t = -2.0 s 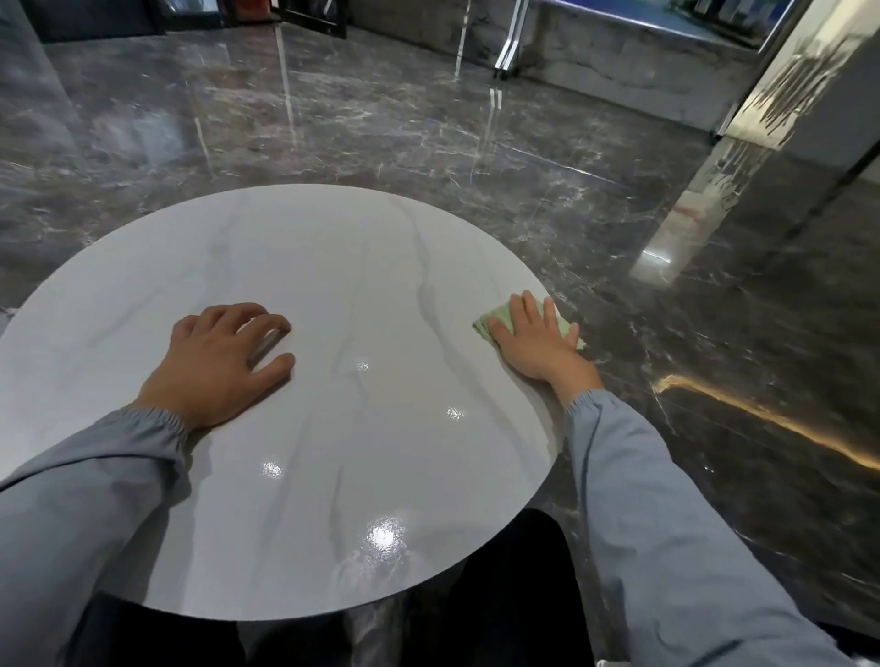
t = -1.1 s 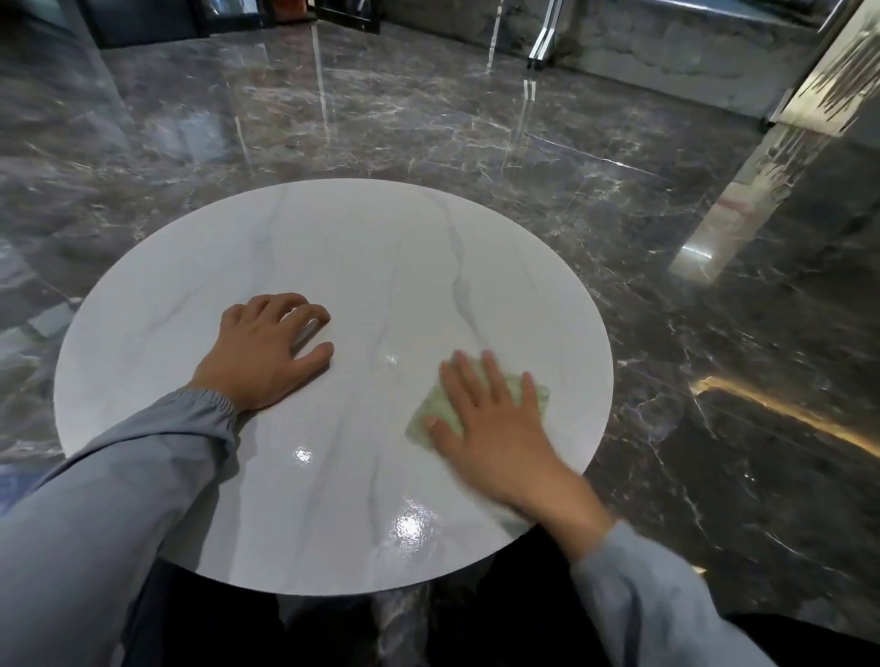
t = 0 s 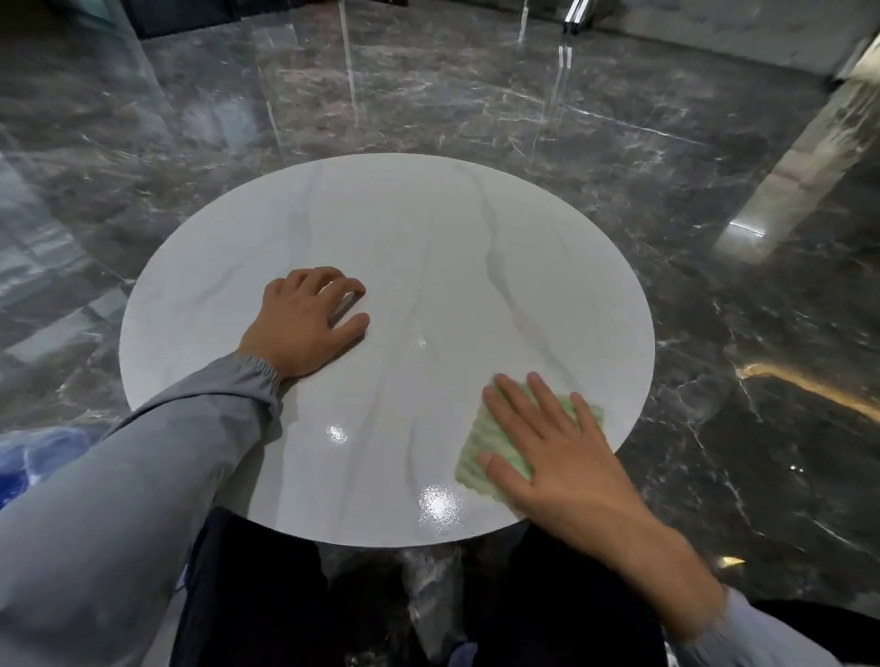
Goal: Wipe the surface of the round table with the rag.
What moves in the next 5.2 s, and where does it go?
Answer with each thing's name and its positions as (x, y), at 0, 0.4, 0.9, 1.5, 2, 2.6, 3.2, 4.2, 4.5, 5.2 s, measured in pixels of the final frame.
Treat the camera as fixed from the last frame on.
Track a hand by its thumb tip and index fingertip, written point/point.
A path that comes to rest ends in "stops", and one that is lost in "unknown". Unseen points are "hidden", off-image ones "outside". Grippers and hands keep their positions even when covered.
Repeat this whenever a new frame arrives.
green rag: (516, 440) (420, 430) (502, 305) (546, 272) (462, 267) (398, 266) (479, 243) (382, 246) (415, 218) (345, 229)
left hand: (362, 317)/(358, 295) (362, 316)/(359, 292) (362, 316)/(359, 291) (361, 314)/(358, 293) (359, 314)/(355, 292) (362, 313)/(349, 292) (361, 313)/(347, 296) (362, 314)/(346, 297) (344, 306)/(331, 290) (361, 312)/(345, 296)
right hand: (493, 455)/(492, 386) (374, 457)/(376, 388) (466, 307)/(479, 270) (513, 266)/(536, 243) (430, 267)/(445, 237) (356, 276)/(368, 242) (445, 239)/(467, 216) (344, 249)/(365, 218) (387, 220)/(404, 202) (315, 237)/(330, 211)

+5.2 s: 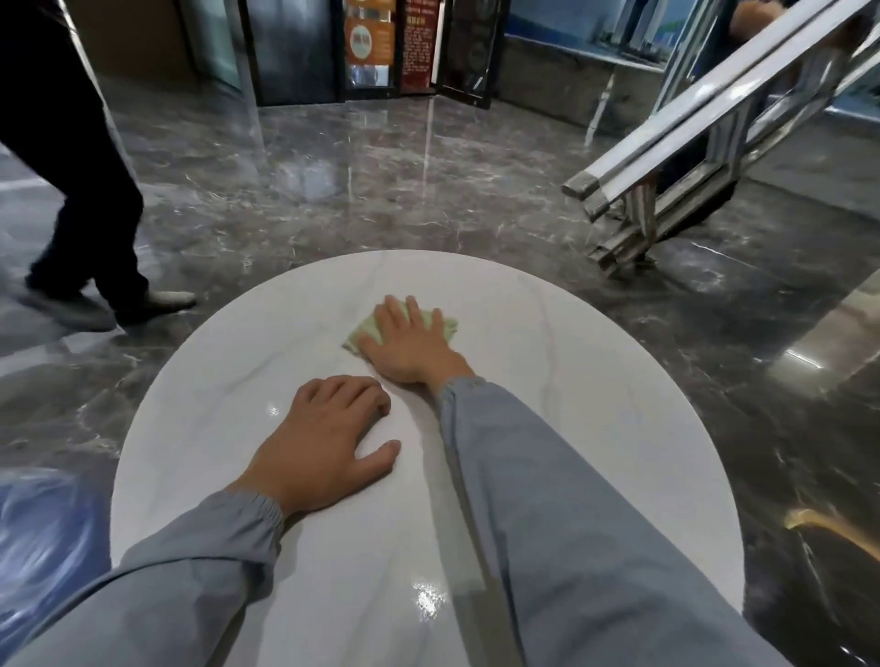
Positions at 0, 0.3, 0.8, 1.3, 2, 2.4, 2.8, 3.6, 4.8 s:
green rag: (396, 330) (503, 326) (543, 312) (373, 299) (542, 296) (335, 274) (516, 276) (308, 281) (280, 293)
left hand: (394, 443)/(381, 417) (392, 441)/(382, 417) (394, 440)/(382, 416) (394, 440)/(381, 416) (372, 396)/(369, 367) stops
right hand: (363, 336)/(385, 308) (474, 321)/(497, 302) (512, 305)/(538, 293) (344, 302)/(364, 279) (513, 288)/(537, 280) (303, 277)/(320, 257) (493, 268)/(520, 272) (287, 285)/(302, 268) (256, 298)/(262, 275)

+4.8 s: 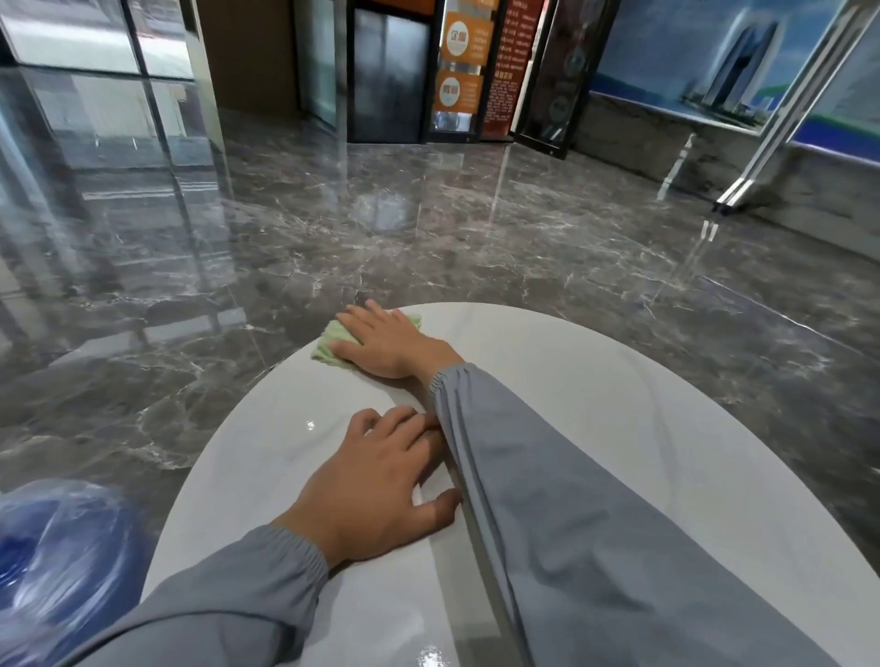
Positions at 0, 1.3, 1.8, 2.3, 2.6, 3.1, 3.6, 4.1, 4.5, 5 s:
green rag: (359, 340) (379, 379) (781, 490) (330, 425) (297, 470) (831, 582) (302, 529) (641, 637) outside outside
left hand: (462, 487)/(452, 441) (369, 575)/(371, 551) outside/(420, 622) outside outside outside outside outside outside outside
right hand: (335, 344)/(343, 317) (349, 382)/(364, 348) (768, 488)/(789, 472) (289, 438)/(311, 390) (250, 491)/(274, 428) (820, 589)/(831, 551) (236, 565)/(269, 483) (601, 642)/(611, 558) outside/(701, 611) outside

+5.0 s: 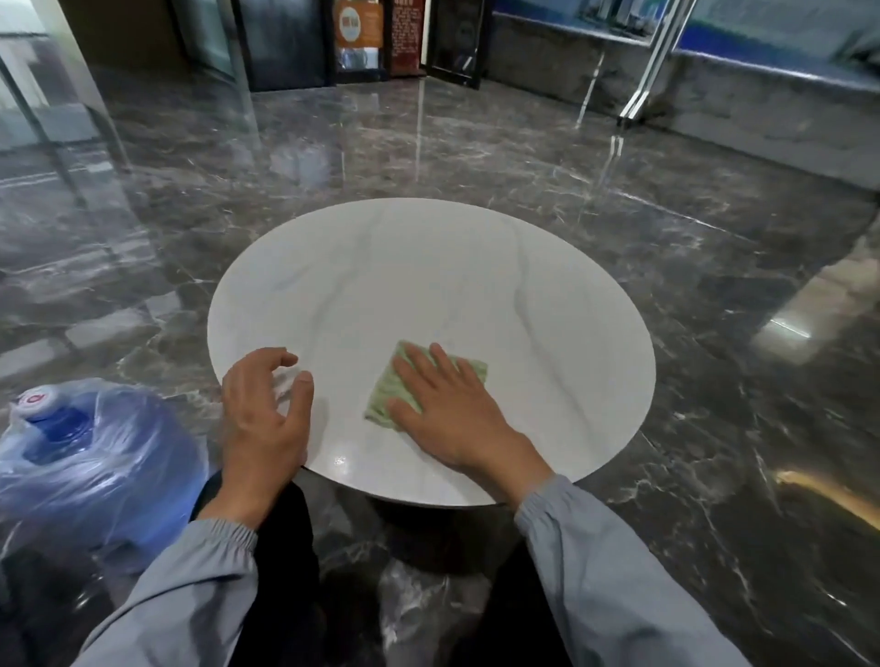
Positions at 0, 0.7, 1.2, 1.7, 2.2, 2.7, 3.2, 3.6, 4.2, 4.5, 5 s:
green rag: (421, 386) (427, 477) (593, 417) (346, 435) (351, 436) (299, 401) (248, 315) (266, 350) (267, 275) (277, 356) (281, 278)
left hand: (302, 377)/(295, 359) (316, 379)/(306, 367) (319, 379)/(308, 369) (280, 397)/(277, 376) (389, 450)/(389, 403) (332, 418)/(344, 371) (280, 321)/(278, 292) (295, 365)/(308, 326) (299, 279)/(300, 258) (302, 373)/(321, 330) (310, 286)/(316, 261)
right hand: (395, 399)/(400, 355) (386, 508)/(385, 438) (580, 417)/(585, 383) (305, 458)/(302, 402) (419, 427)/(420, 401) (406, 426)/(413, 404) (353, 389)/(359, 359) (338, 374)/(346, 331) stops

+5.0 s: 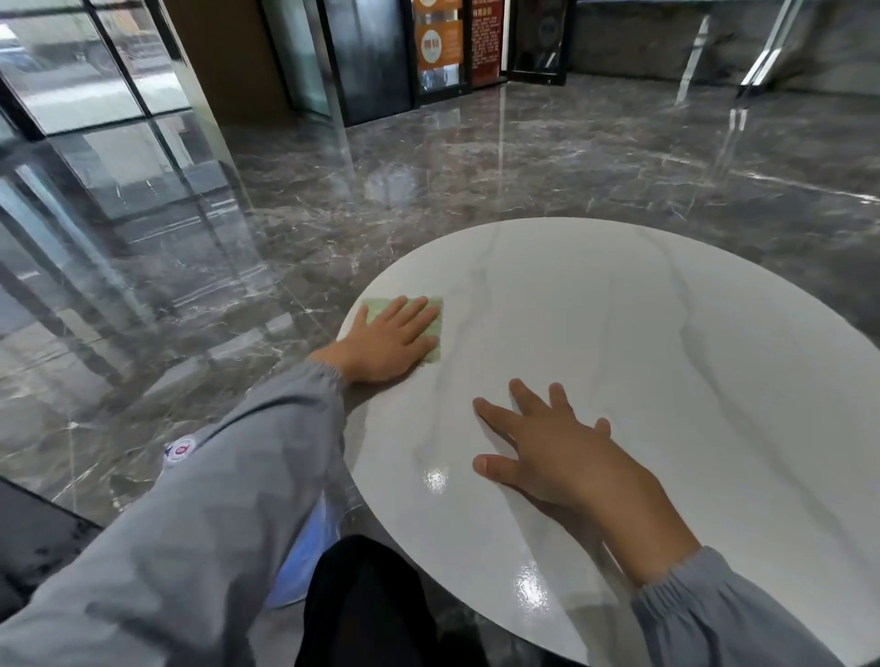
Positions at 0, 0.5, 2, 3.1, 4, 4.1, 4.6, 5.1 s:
green rag: (399, 329) (386, 440) (600, 531) (602, 512) (510, 406) (507, 467) (503, 387) (527, 521)
left hand: (430, 337)/(434, 305) (427, 450)/(430, 396) (668, 581)/(667, 494) (421, 401)/(418, 394) (422, 404)/(414, 395) (424, 406)/(415, 398) (426, 404)/(415, 400) (427, 404)/(420, 407)
right hand: (476, 458)/(477, 395) (476, 458)/(477, 399) (683, 443)/(661, 427) (570, 479)/(570, 419) (477, 425)/(463, 378) (481, 497)/(451, 431) (467, 401)/(458, 362) (499, 554)/(461, 477)

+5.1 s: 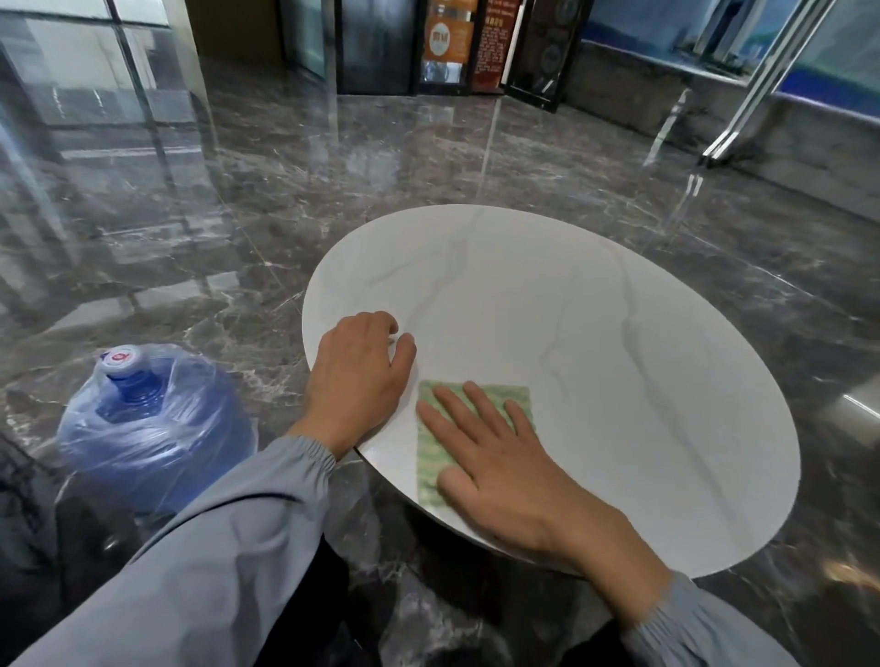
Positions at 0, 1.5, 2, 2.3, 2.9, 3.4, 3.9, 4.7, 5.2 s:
green rag: (473, 440) (472, 350) (486, 368) (472, 322) (498, 400) (490, 335) (496, 398) (523, 346) (560, 425)
left hand: (397, 334)/(389, 340) (398, 345)/(391, 349) (405, 348)/(395, 349) (405, 349)/(395, 348) (405, 349)/(396, 349) (404, 345)/(395, 348) (405, 350)/(393, 349) (406, 350)/(396, 350) (413, 357)/(394, 352)
right hand: (445, 463)/(421, 398) (440, 356)/(435, 320) (456, 375)/(448, 333) (439, 324)/(441, 294) (457, 406)/(470, 351) (452, 332)/(469, 298) (461, 405)/(465, 352) (493, 340)/(494, 310) (527, 416)/(524, 371)

